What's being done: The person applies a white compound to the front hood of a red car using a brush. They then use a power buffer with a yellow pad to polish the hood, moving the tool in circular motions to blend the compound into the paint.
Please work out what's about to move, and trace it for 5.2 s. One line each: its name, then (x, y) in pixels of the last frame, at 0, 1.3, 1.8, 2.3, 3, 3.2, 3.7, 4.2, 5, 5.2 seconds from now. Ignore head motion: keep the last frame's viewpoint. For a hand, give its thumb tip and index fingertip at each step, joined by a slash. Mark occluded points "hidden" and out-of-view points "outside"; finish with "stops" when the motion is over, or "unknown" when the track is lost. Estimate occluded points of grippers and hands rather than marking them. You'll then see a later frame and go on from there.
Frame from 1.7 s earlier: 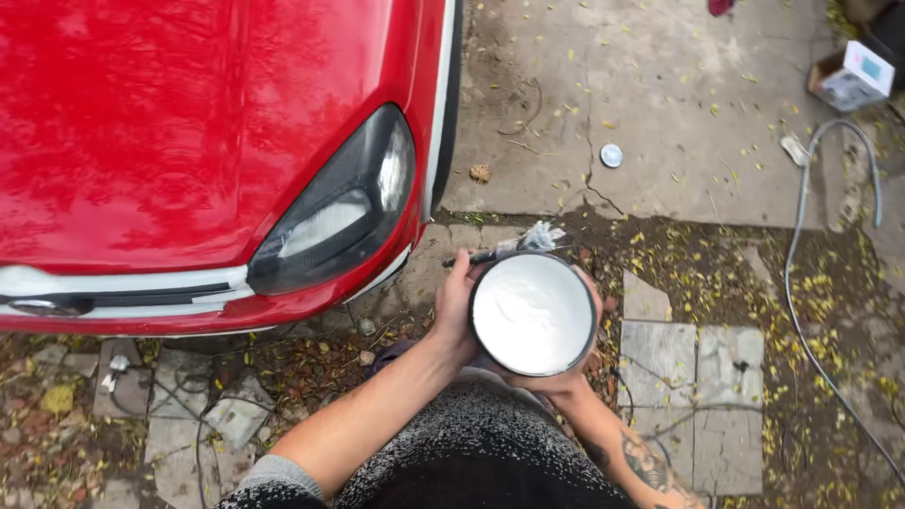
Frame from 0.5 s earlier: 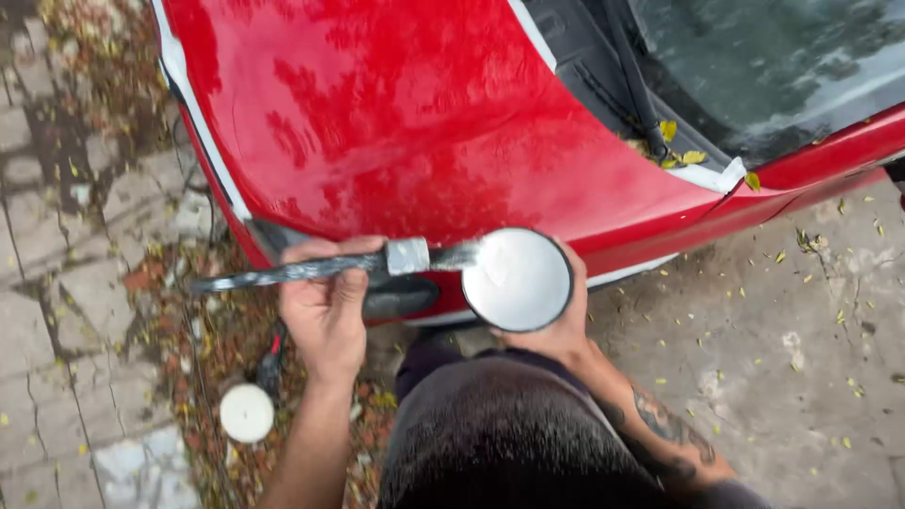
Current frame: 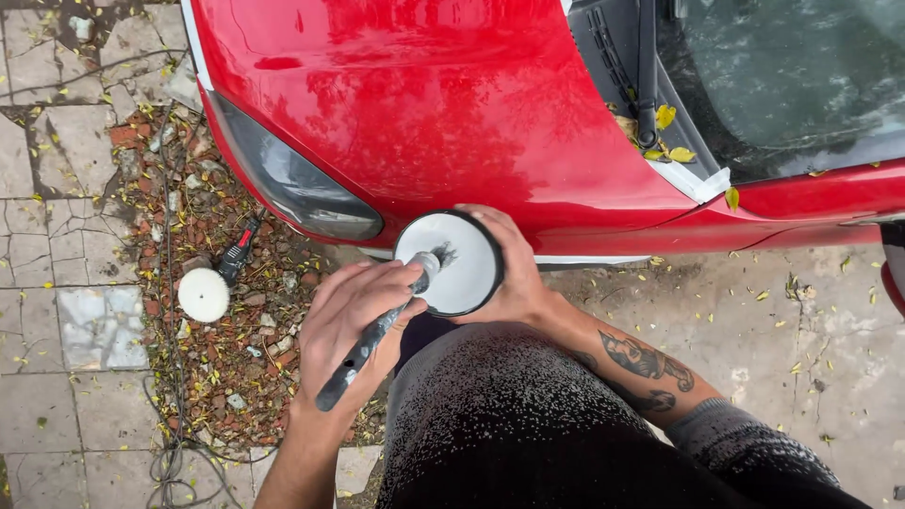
round tub of white compound: (448, 263) (421, 230) (495, 246) (556, 253) (614, 274) (607, 267) (611, 271) (647, 321) (621, 306) (611, 305)
paintbrush with dark handle: (379, 328) (223, 101) (304, 84) (409, 72) (528, 88) (557, 144) (599, 191) (696, 184) (548, 122) (537, 188)
left hand: (429, 305)/(403, 290) (232, 101)/(225, 88) (314, 83)/(311, 72) (420, 76)/(420, 65) (538, 100)/(538, 95) (592, 176)/(587, 148) (621, 224)/(625, 206) (682, 196)/(694, 180) (555, 143)/(562, 137) (549, 194)/(557, 188)
right hand: (444, 313)/(478, 217) (394, 274)/(458, 199) (461, 283)/(542, 215) (520, 295)/(605, 226) (575, 312)/(665, 254) (570, 306)/(660, 243) (566, 305)/(664, 252) (595, 342)/(701, 321) (571, 328)/(675, 298) (563, 324)/(662, 299)

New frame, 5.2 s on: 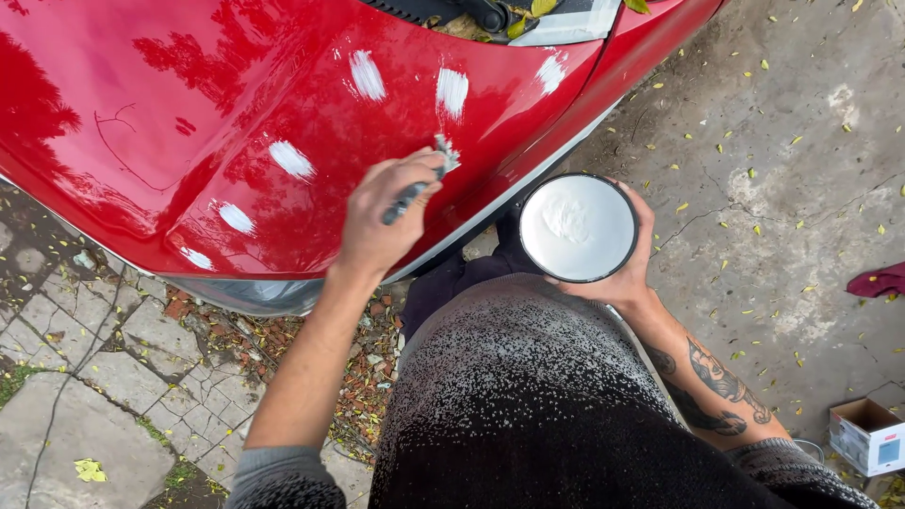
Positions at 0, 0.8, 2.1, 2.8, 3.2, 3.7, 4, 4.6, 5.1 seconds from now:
round tub of white compound: (578, 228) (472, 251) (436, 252) (415, 259) (414, 263) (420, 260) (417, 262) (432, 260) (435, 265)
paintbrush with dark handle: (417, 188) (287, 283) (239, 307) (190, 355) (164, 325) (185, 356) (263, 338) (199, 320) (238, 297)
left hand: (435, 182)/(434, 174) (313, 275)/(298, 270) (247, 299)/(236, 300) (182, 352)/(185, 353) (155, 321)/(162, 321) (178, 349)/(176, 353) (266, 325)/(257, 336) (208, 309)/(199, 318) (241, 293)/(227, 292)
right hand: (547, 275)/(623, 188) (461, 296)/(504, 204) (440, 303)/(447, 209) (425, 306)/(417, 213) (426, 310)/(415, 219) (431, 307)/(427, 215) (424, 307)/(421, 213) (445, 308)/(436, 218) (442, 311)/(441, 221)

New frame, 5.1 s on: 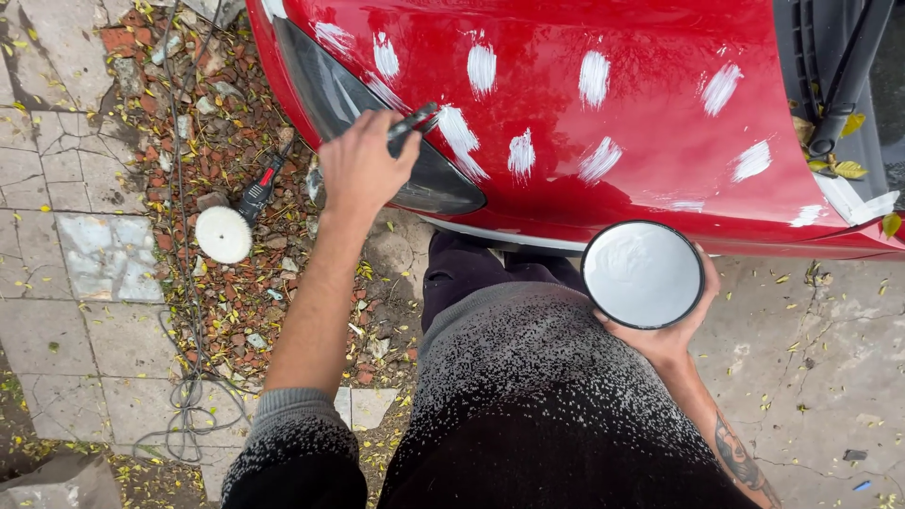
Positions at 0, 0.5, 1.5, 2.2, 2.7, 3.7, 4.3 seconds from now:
round tub of white compound: (642, 274) (633, 270) (599, 287) (593, 286) (691, 295) (822, 288) (800, 290)
paintbrush with dark handle: (396, 133) (380, 146) (491, 312) (470, 296) (429, 225) (542, 250) (604, 309)
left hand: (406, 133)/(389, 117) (399, 147)/(385, 146) (622, 423)/(609, 410) (591, 381)/(574, 371) (472, 274)/(471, 272) (678, 305)/(668, 299) (769, 394)/(771, 395)
right hand: (599, 310)/(698, 250) (591, 312)/(686, 247) (637, 379)/(692, 318) (632, 380)/(692, 319) (701, 383)/(775, 319) (882, 376)/outside (880, 396)/outside

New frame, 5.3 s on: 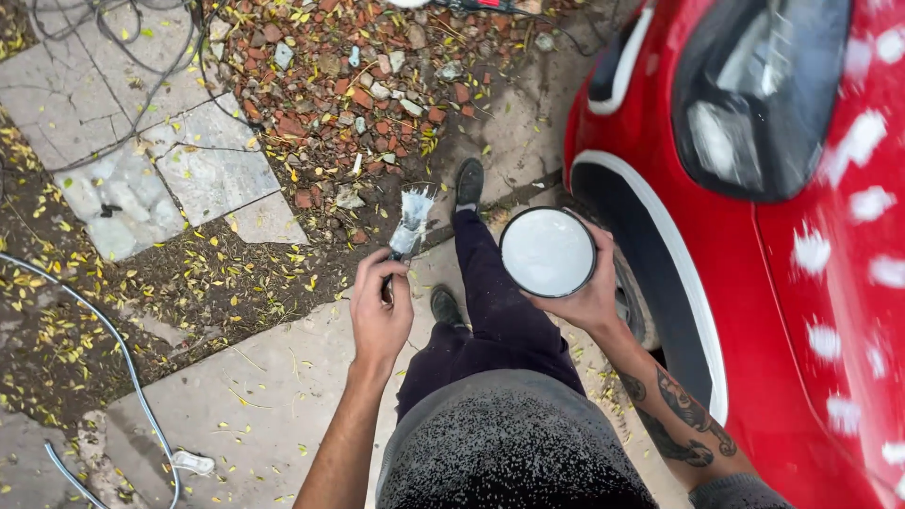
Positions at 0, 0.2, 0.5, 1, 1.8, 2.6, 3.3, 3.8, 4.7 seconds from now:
round tub of white compound: (547, 252) (469, 161) (341, 45) outside stops
paintbrush with dark handle: (402, 247) (336, 147) (270, 46) outside (295, 0) stops
power buffer with yellow and white pad: (445, 3) (445, 3) (445, 3) (445, 3) outside (372, 67) outside outside outside
left hand: (401, 278)/(406, 267) (344, 185)/(329, 175) (278, 69)/(268, 66) outside outside (403, 126)/(408, 114) (307, 192)/(286, 190) (329, 277)/(341, 270) (508, 86)/(520, 70)
right hand: (527, 294)/(582, 224) (455, 189)/(495, 117) (338, 65)/(346, 3) (307, 8)/outside outside (448, 51)/(472, 31) outside/(684, 381) outside outside

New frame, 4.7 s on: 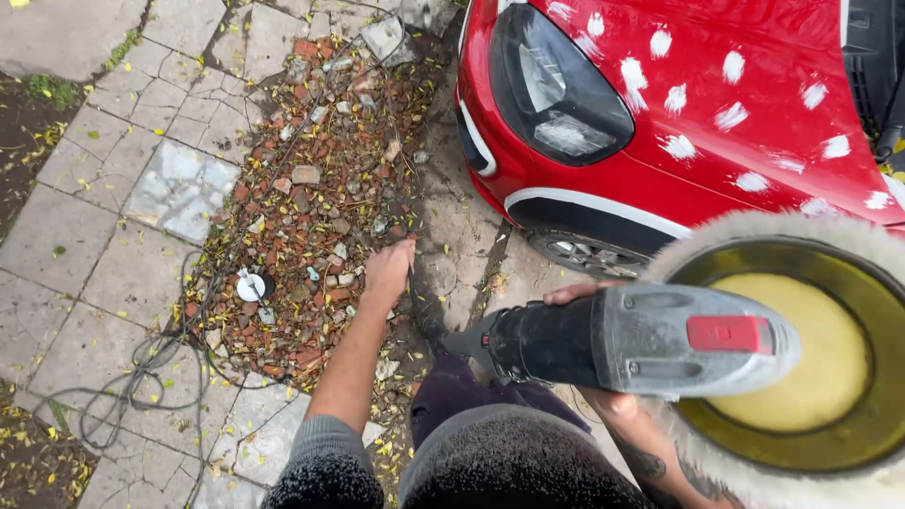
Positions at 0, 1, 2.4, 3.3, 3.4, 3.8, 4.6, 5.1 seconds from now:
power buffer with yellow and white pad: (629, 339) (753, 268) (802, 173) (865, 192) (895, 196) outside (821, 188) outside
left hand: (408, 252)/(407, 239) (549, 336)/(546, 308) (602, 219)/(578, 230) (709, 251)/(681, 197) (732, 254)/(714, 197) (764, 258)/(739, 203) (683, 228)/(676, 167) (786, 240)/(778, 177)
right hand: (619, 407)/(596, 288) (733, 338)/(655, 267) (848, 163)/(826, 171) (848, 186)/(861, 185) (867, 193)/(876, 192) (897, 200)/outside (813, 183)/(821, 183) outside

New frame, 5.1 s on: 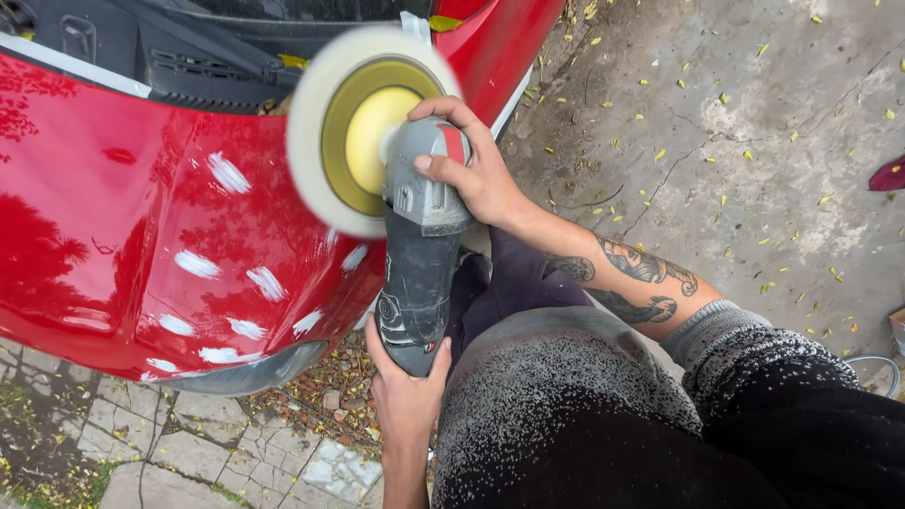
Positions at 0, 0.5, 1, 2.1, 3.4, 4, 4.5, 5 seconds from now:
power buffer with yellow and white pad: (423, 219) (416, 286) (413, 225) (412, 207) (327, 236) (234, 244) (349, 246) (192, 286)
left hand: (444, 342)/(365, 311) (421, 401)/(346, 369) (438, 363)/(356, 325) (439, 382)/(384, 325) (392, 396)/(342, 354) (316, 374)/(305, 368) (392, 393)/(343, 348) (272, 396)/(245, 366)
right hand: (421, 161)/(416, 116) (426, 249)/(421, 209) (404, 170)/(395, 130) (381, 157)/(392, 114) (286, 191)/(301, 152) (171, 207)/(196, 161) (314, 200)/(317, 158) (132, 256)/(147, 206)

